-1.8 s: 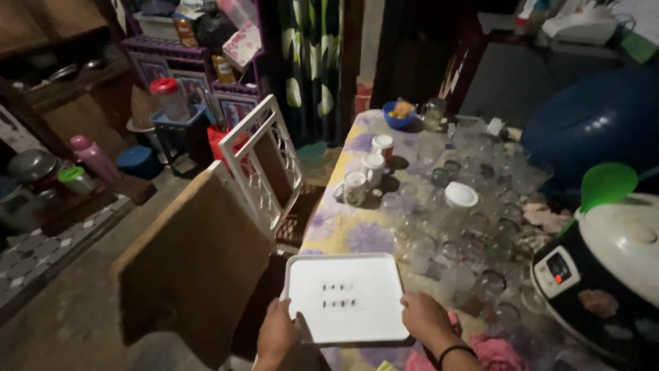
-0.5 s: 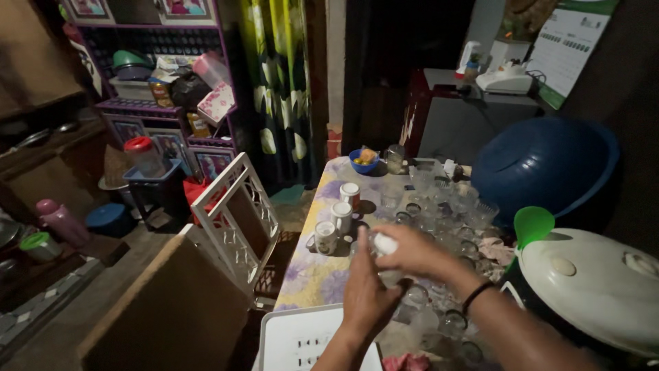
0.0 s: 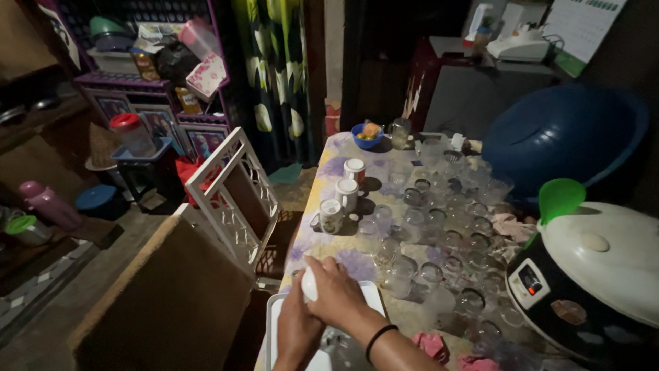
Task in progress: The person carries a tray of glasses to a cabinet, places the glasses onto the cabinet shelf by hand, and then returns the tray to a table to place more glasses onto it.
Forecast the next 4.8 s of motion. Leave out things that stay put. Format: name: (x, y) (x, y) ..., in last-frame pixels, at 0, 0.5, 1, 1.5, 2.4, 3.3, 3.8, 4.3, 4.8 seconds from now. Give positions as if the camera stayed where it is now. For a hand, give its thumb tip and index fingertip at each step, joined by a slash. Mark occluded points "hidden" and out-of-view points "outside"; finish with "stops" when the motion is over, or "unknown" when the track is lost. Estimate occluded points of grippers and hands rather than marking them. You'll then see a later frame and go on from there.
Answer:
glass pitcher with white lid: (314, 299) (297, 302) stops
clear patterned drinking glass: (390, 250) (396, 240) (401, 231) (353, 288) (338, 304) stops
wide clear drinking glass: hidden hidden hidden hidden (515, 365) (380, 342) (352, 338) (363, 322) (363, 322)
left hand: (322, 307)/(302, 268) (309, 302)/(258, 270) (370, 289)/(364, 275) (336, 292)/(334, 271) (413, 352)/(410, 343) (335, 349)/(336, 327) (309, 351)/(310, 338) (303, 363)/(301, 355) (335, 345)/(331, 331)
right hand: (310, 297)/(309, 255) (375, 249)/(374, 236) (387, 242)/(392, 224) (352, 296)/(354, 273) (507, 342)/(511, 329) (379, 337)/(384, 317) (357, 333)/(358, 321) (361, 297)/(370, 280) (384, 279)/(382, 261)

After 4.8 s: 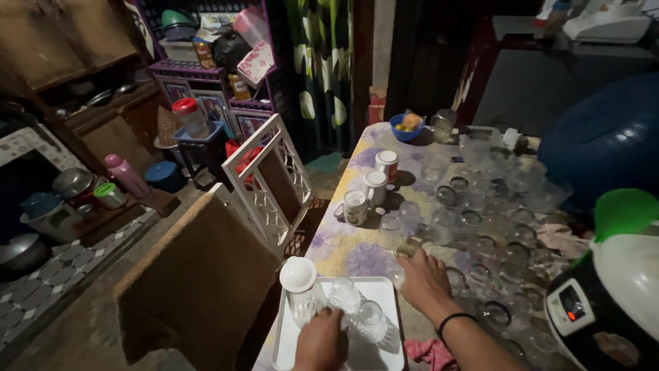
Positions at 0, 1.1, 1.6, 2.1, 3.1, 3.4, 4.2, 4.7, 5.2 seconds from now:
clear drinking glass: (405, 275) (328, 325) hidden hidden hidden hidden hidden hidden hidden
small clear glass: (390, 223) (390, 223) (387, 229) (385, 247) (379, 289) stops
small clear glass: (409, 215) (409, 215) (409, 215) (409, 215) (409, 215) (413, 216) (354, 316) (369, 322) (367, 320)
left hand: (341, 336)/(339, 322) (322, 339)/(321, 323) (344, 294)/(347, 289) (347, 316)/(343, 305) (355, 335)/(352, 331) (347, 340)/(344, 336) (335, 339)/(332, 325) (337, 339)/(337, 333) (332, 338)/(333, 335)
right hand: (399, 279)/(400, 260) (338, 338)/(338, 311) (387, 237)/(383, 217) (388, 250)/(383, 231) (408, 218)/(402, 202) (405, 219)/(397, 207) (359, 322)/(347, 304) (368, 322)/(357, 306) (361, 330)/(349, 308)

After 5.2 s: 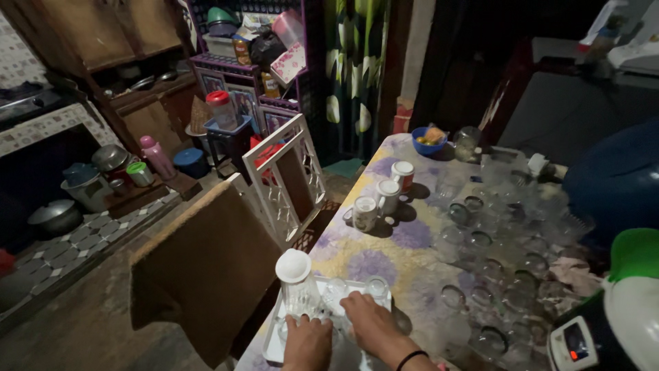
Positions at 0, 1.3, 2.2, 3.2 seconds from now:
wide clear drinking glass: (364, 323) (364, 323) (324, 328) (325, 336)
clear drinking glass: hidden (296, 337) (283, 328) (292, 331)
left hand: (325, 334)/(326, 332) (277, 334)/(280, 327) (315, 355)/(318, 337) (288, 357)/(272, 318)
right hand: (354, 331)/(345, 307) (426, 291)/(418, 285) (451, 331)/(442, 320) (387, 326)/(387, 302)

